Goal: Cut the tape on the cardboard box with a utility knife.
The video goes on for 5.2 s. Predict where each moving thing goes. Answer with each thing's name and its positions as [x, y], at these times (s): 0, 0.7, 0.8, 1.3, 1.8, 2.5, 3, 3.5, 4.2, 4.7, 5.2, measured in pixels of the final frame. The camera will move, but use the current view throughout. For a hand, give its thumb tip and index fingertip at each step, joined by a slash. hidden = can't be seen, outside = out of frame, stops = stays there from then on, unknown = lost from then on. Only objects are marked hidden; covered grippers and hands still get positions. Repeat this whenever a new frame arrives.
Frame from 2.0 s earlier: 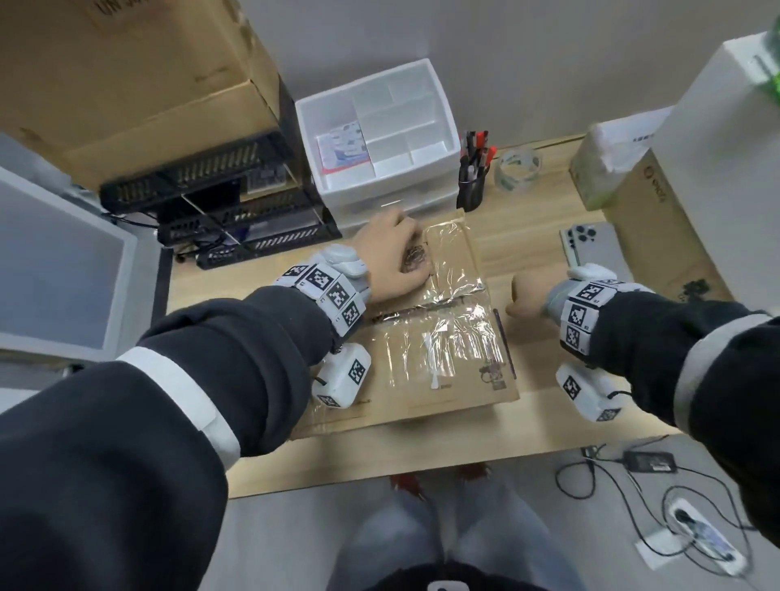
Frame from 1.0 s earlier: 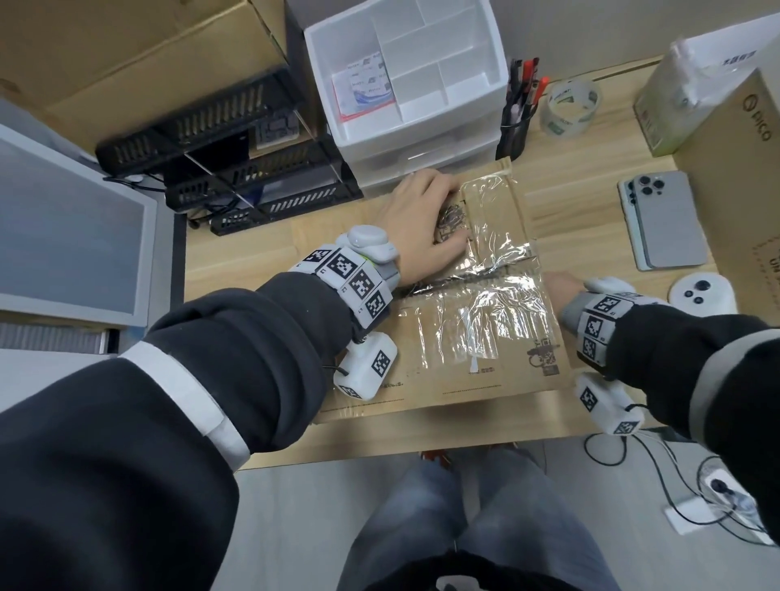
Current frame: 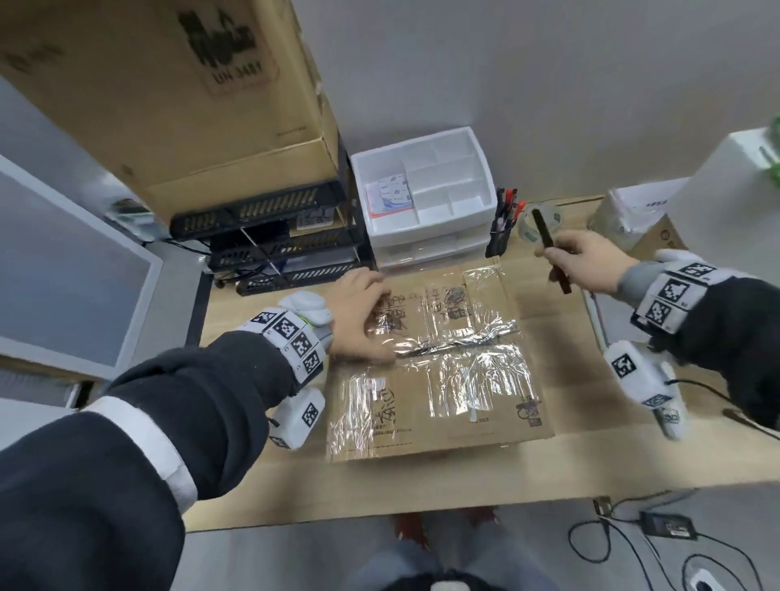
black utility knife: [552, 251] [383, 354] [384, 354] [380, 355] [371, 343] [370, 358] [386, 358] [422, 355] [442, 353] [469, 347] [493, 342]
left hand: [396, 355]/[388, 287] [354, 390]/[349, 295] [354, 389]/[350, 296] [354, 390]/[351, 295] [344, 390]/[349, 295] [344, 390]/[352, 294] [347, 395]/[350, 298] [356, 384]/[344, 320] [406, 384]/[405, 300] [419, 380]/[406, 309] [445, 384]/[441, 294]
right hand: [543, 250]/[543, 261] [404, 354]/[411, 372] [405, 358]/[414, 375] [402, 355]/[411, 372] [390, 343]/[379, 349] [382, 355]/[367, 354] [406, 351]/[391, 347] [437, 351]/[421, 346] [454, 347]/[444, 353] [481, 346]/[464, 349] [503, 338]/[493, 344]

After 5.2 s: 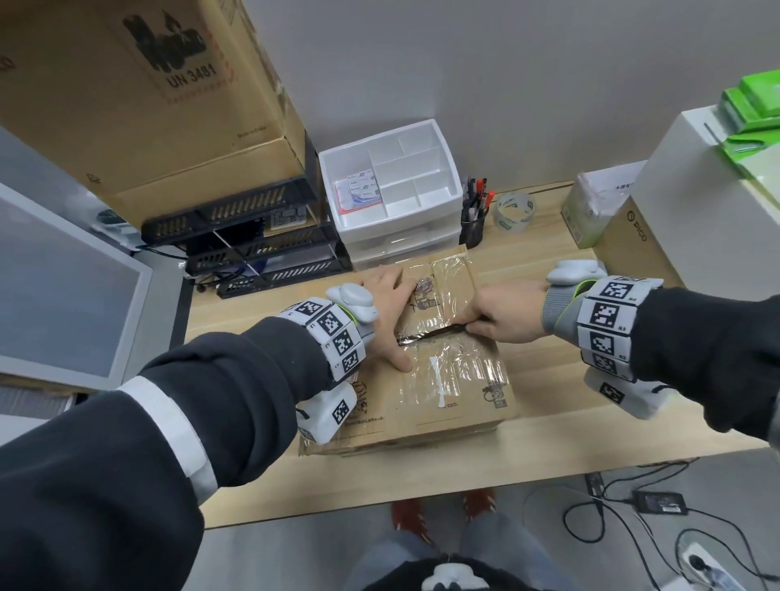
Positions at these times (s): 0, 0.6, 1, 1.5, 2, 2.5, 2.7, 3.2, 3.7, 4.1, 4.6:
black utility knife: [456, 328] [478, 320] [495, 315] [510, 313] [516, 311] [533, 302] [537, 290] [546, 265] [550, 291] [531, 305] [523, 312]
left hand: [414, 372]/[409, 284] [412, 372]/[407, 290] [412, 370]/[407, 287] [412, 371]/[406, 288] [412, 369]/[406, 287] [409, 368]/[406, 286] [409, 344]/[405, 284] [412, 342]/[405, 287] [469, 330]/[452, 273] [460, 329]/[448, 269] [461, 338]/[447, 277]
right hand: [468, 324]/[460, 330] [491, 318]/[474, 322] [507, 307]/[490, 310] [524, 306]/[505, 306] [531, 305]/[510, 304] [552, 297]/[531, 295] [557, 284]/[547, 291] [565, 269]/[568, 281] [558, 294]/[575, 310] [542, 310]/[557, 324] [533, 317]/[548, 331]

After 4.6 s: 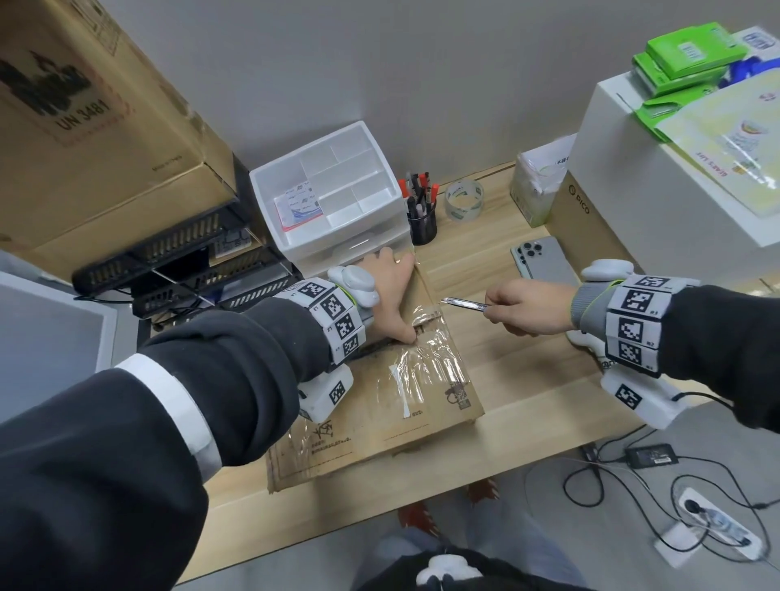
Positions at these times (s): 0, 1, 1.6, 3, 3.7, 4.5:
taped cardboard box: [369, 368] [369, 368] [369, 368] [369, 368] [365, 376] [388, 393]
black utility knife: [475, 306] [472, 310] [473, 321] [487, 344] [456, 297] [471, 248]
left hand: [417, 343]/[397, 282] [413, 334]/[394, 275] [410, 333]/[389, 277] [403, 328]/[379, 272] [389, 335]/[363, 283] [390, 327]/[362, 292]
right hand: [486, 310]/[502, 322] [483, 317]/[498, 328] [484, 326]/[502, 339] [497, 345]/[520, 359] [428, 347]/[454, 326] [419, 286]/[466, 292]

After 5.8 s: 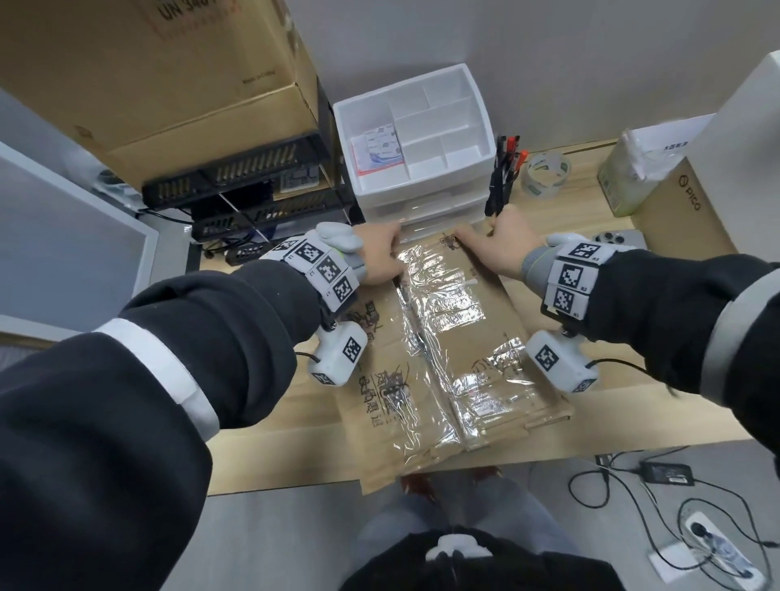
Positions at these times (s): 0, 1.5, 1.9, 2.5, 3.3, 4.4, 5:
taped cardboard box: [433, 353] [413, 331] [418, 312] [411, 320] [413, 332] stops
black utility knife: [497, 199] [490, 198] [511, 190] [501, 198] [550, 272] [522, 282] [528, 295]
right hand: [457, 227]/[487, 231] [468, 247]/[492, 248] [489, 235]/[509, 235] [475, 259]/[496, 237] [547, 287]/[560, 299] [534, 286]/[543, 303] [545, 303]/[550, 319]

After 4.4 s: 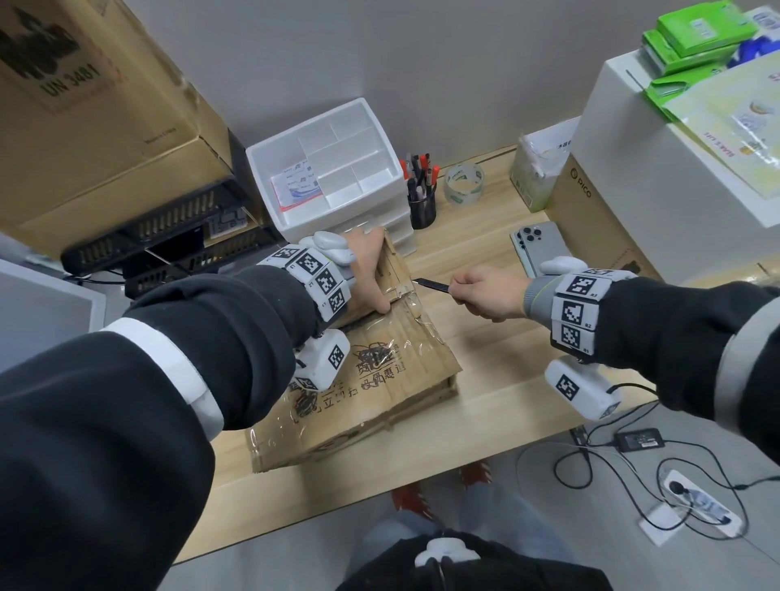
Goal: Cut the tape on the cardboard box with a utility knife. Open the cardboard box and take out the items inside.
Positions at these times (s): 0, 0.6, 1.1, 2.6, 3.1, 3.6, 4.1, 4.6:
black utility knife: [442, 288] [449, 299] [454, 311] [459, 298] [462, 302] [461, 296] [474, 320] [472, 317]
left hand: [391, 313]/[372, 259] [390, 311]/[371, 254] [391, 311]/[372, 251] [401, 334]/[384, 254] [396, 328]/[385, 249] [382, 320]/[381, 252] stops
right hand: [454, 289]/[463, 304] [465, 304]/[471, 317] [468, 311]/[478, 327] [470, 303]/[464, 312] [475, 320]/[462, 309] [473, 307]/[470, 311] [480, 332]/[487, 340] [483, 330]/[485, 337]

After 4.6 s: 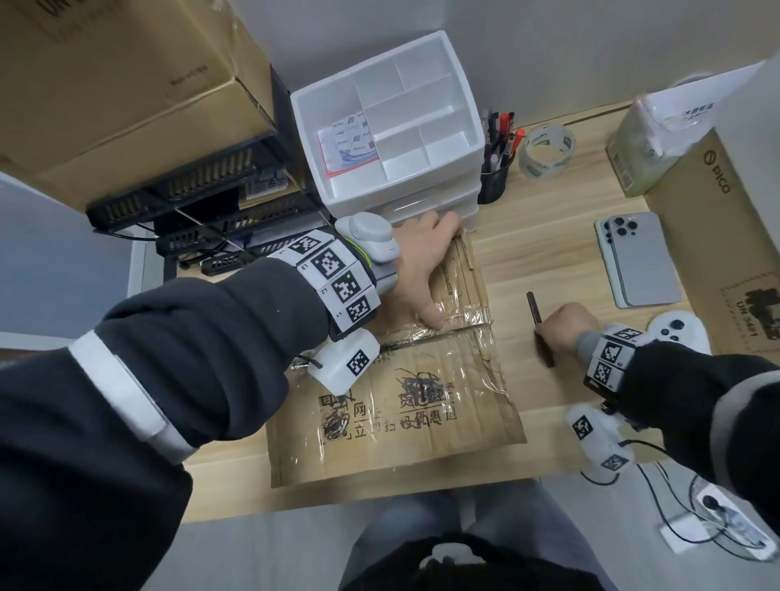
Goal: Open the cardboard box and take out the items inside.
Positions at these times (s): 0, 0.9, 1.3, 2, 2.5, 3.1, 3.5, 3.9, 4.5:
taped cardboard box: [390, 353] [390, 353] [393, 367] [382, 353] [399, 371] [401, 368] [402, 373] [391, 397] [397, 417]
black utility knife: [540, 329] [533, 371] stops
left hand: [441, 331]/[444, 241] [374, 366]/[374, 289] [363, 326]/[365, 273] [260, 226]/[246, 229] [290, 228]/[283, 217] [328, 291]/[310, 248] [323, 317]/[306, 256] [307, 327]/[294, 303] outside/[374, 484]
right hand: [546, 339]/[547, 347] [460, 269]/[470, 277] [428, 265]/[434, 279] [422, 381]/[420, 346] [451, 414]/[450, 391] [438, 407]/[450, 390] [427, 434]/[455, 423] [407, 392]/[446, 433] [388, 461]/[418, 500]

